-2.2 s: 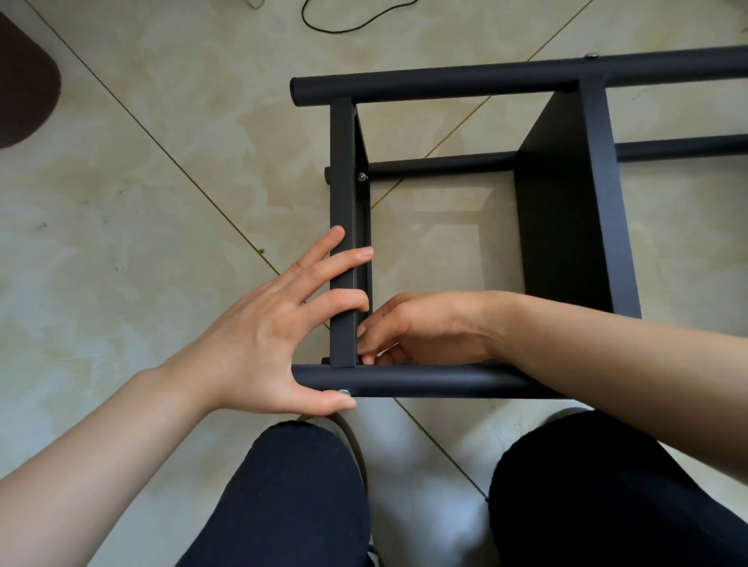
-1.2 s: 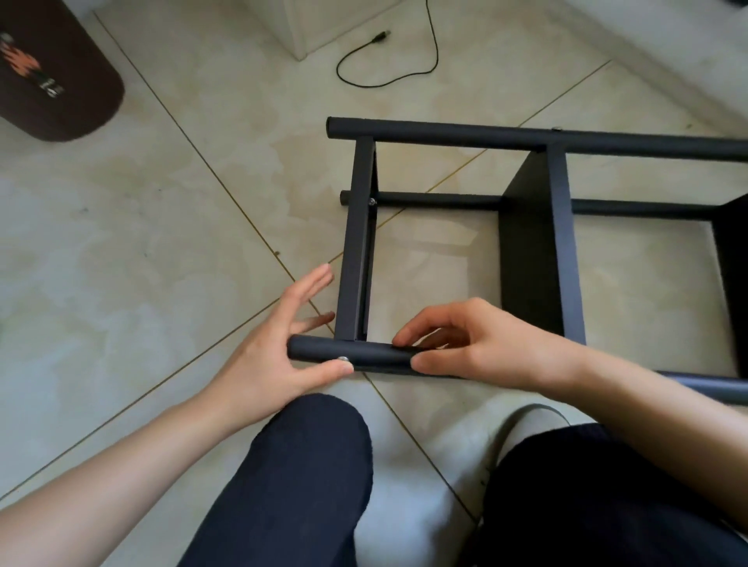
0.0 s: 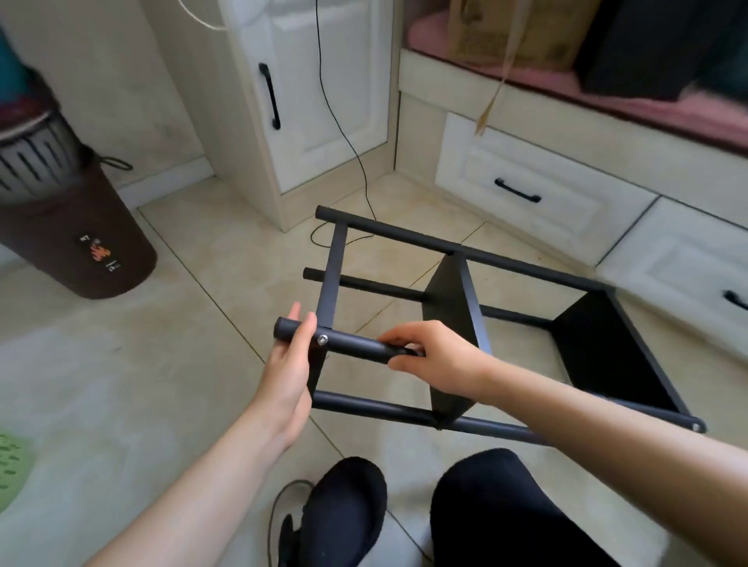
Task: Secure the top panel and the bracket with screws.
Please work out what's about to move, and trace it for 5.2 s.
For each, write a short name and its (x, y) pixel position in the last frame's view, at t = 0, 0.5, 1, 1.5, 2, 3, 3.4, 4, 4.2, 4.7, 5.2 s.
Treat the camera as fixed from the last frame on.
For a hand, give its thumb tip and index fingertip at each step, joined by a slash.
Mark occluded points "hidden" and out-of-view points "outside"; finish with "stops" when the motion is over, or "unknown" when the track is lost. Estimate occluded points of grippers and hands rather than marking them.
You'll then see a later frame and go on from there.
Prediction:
black three-tier shelf rack: (456, 327) (505, 331) (628, 332) outside outside outside outside outside outside outside outside
left hand: (312, 313)/(299, 297) (417, 153)/(371, 117) outside/(642, 11) outside outside outside/(731, 225) (746, 287)/outside outside outside outside outside
right hand: (389, 359)/(373, 341) (476, 293)/(450, 248) (640, 289)/(620, 225) outside outside (643, 377)/(650, 329) outside outside outside outside outside

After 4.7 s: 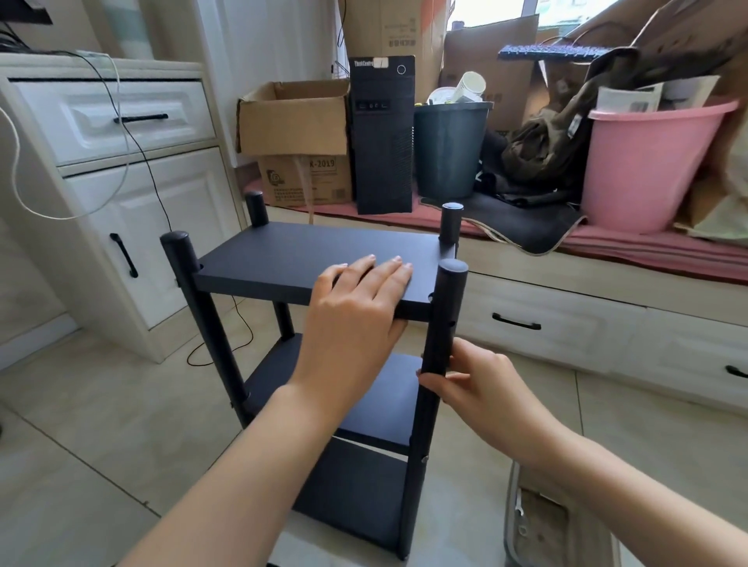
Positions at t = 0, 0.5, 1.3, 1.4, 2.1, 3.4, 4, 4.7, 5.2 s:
black three-tier shelf rack: (356, 403) (359, 400) (373, 372) (375, 369) (424, 384) (465, 387) (468, 377) (418, 374) (390, 377)
left hand: (391, 311)/(397, 268) (372, 311)/(383, 266) (456, 317)/(421, 264) (460, 312)/(427, 263) (466, 303)/(434, 271) (485, 299)/(449, 274) (482, 301)/(447, 279) (490, 306)/(457, 271) (470, 300)/(462, 273)
right hand: (421, 375)/(427, 370) (401, 374)/(407, 368) (428, 351)/(434, 350) (434, 357)/(436, 351) (539, 493)/(539, 497) (489, 498)/(496, 496) (507, 503)/(497, 502) (500, 486)/(499, 484) (545, 370)/(543, 373)

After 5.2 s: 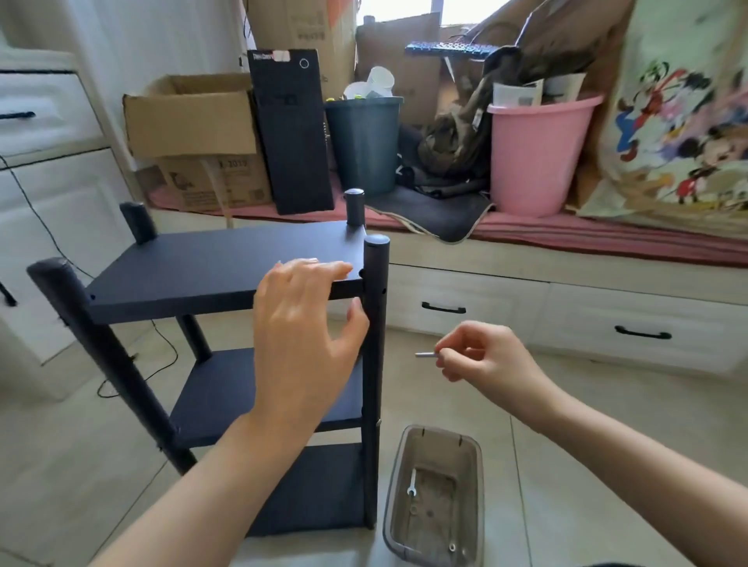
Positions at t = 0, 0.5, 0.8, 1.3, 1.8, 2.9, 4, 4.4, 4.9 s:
black three-tier shelf rack: (263, 392) (258, 388) (252, 389) (256, 388) (255, 390) (253, 388) (255, 387) (256, 389) (247, 391)
silver screw: (428, 354) (399, 301) (398, 297) (392, 297) (387, 298) stops
left hand: (354, 299)/(347, 273) (347, 283)/(353, 313) (343, 274)/(354, 278) (353, 277)/(366, 280) (352, 280)/(363, 284) (351, 278)/(358, 282) (352, 277)/(364, 283) (351, 276)/(367, 284) (352, 290)/(347, 308)
right hand: (442, 357)/(439, 360) (419, 306)/(410, 308) (419, 304)/(409, 304) (407, 304)/(400, 302) (397, 298)/(389, 295) (389, 296)/(394, 299) (386, 296)/(387, 296) (386, 297)/(381, 289) (385, 297)/(373, 293)

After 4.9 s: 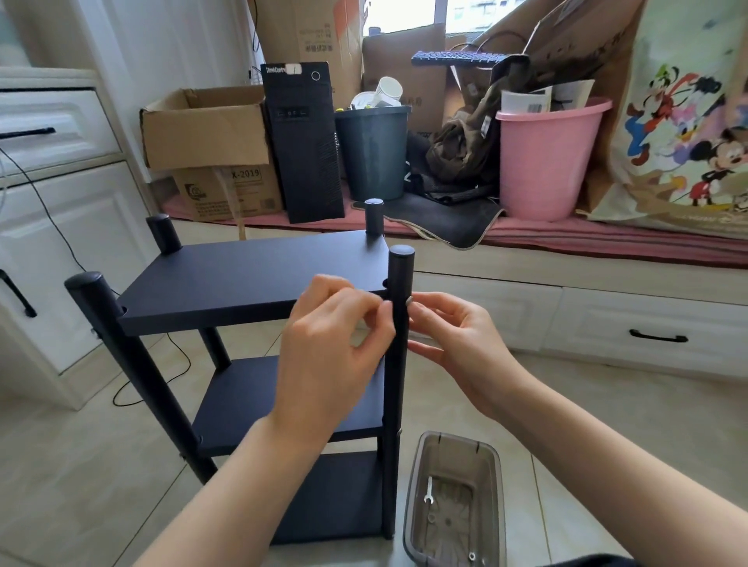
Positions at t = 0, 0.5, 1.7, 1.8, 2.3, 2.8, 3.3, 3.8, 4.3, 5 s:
black three-tier shelf rack: (280, 400) (287, 398) (342, 399) (344, 399) (367, 397) (371, 392) (341, 399) (295, 422) (246, 434) (31, 460)
left hand: (381, 298)/(374, 316) (412, 293)/(373, 274) (404, 290)/(370, 276) (404, 289)/(369, 278) (404, 289)/(367, 288) (404, 290)/(367, 289) (403, 292)/(374, 287) (418, 317)/(380, 304) (300, 294)/(275, 290) outside
right hand: (410, 304)/(397, 300) (410, 304)/(398, 303) (446, 427)/(439, 422) (453, 461)/(447, 457) (464, 522)/(453, 521) (463, 515)/(456, 518) (440, 440)/(440, 441) (398, 373)/(391, 389) (329, 362)/(321, 373) (110, 334)/(106, 361)

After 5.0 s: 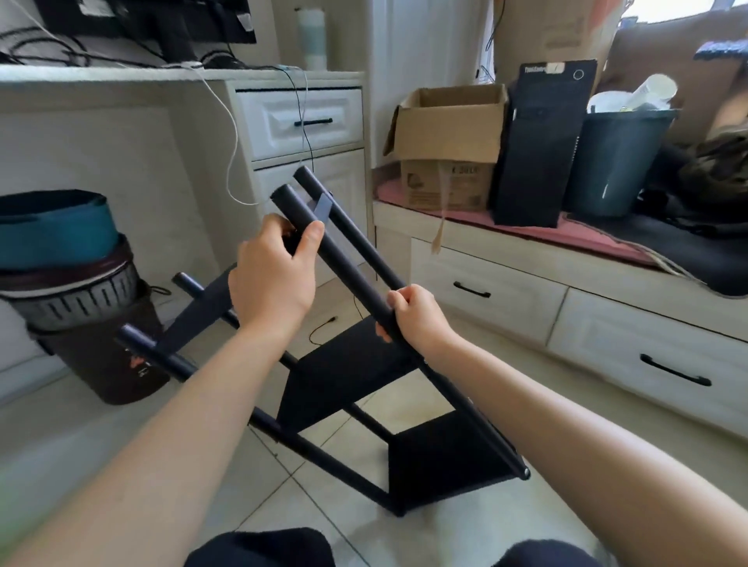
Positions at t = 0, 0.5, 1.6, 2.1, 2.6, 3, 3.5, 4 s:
black three-tier shelf rack: (345, 372) (338, 408) (448, 427) (447, 416) (438, 405) (434, 402) stops
left hand: (316, 215)/(305, 234) (237, 315)/(232, 331) (348, 446)/(332, 416) (348, 450)/(358, 406) (342, 465)/(353, 410) (340, 465)/(354, 414) (341, 464)/(354, 415) (350, 442)/(347, 390)
right hand: (392, 292)/(382, 313) (344, 326)/(345, 334) (425, 405)/(429, 411) (385, 412)/(385, 414) (351, 435)/(356, 446) (347, 445)/(350, 446) (347, 439)/(350, 436) (362, 387)/(369, 406)

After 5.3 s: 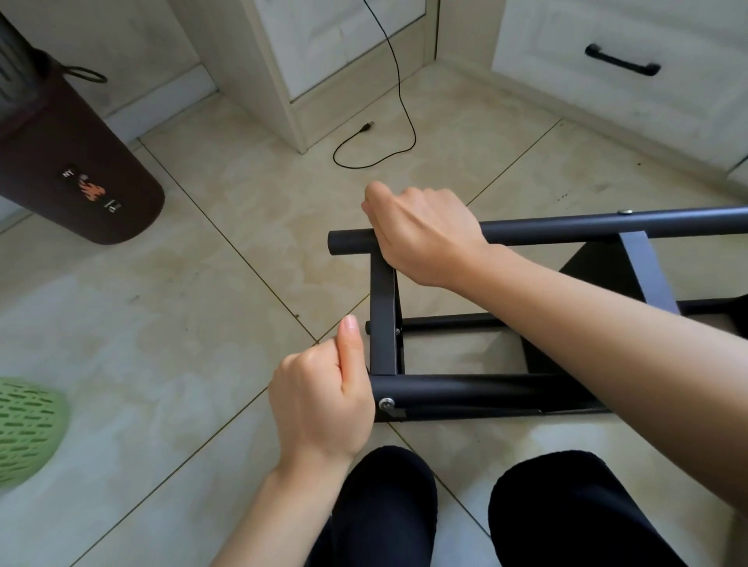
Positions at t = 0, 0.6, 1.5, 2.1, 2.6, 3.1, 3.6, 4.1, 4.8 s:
silver screw: (387, 404) (387, 404) (377, 418) (380, 416) stops
left hand: (343, 318)/(349, 384) (382, 350)/(359, 356) (416, 421)/(389, 302) (417, 420)/(391, 303) (417, 420)/(393, 305) (421, 422)/(392, 302) stops
right hand: (379, 204)/(390, 209) (369, 213)/(382, 218) (383, 190)/(399, 209) (407, 363)/(405, 367) (390, 357)/(387, 365) (393, 357)/(386, 364) (382, 374)/(381, 377) (374, 374)/(376, 384) (377, 375)/(384, 383)

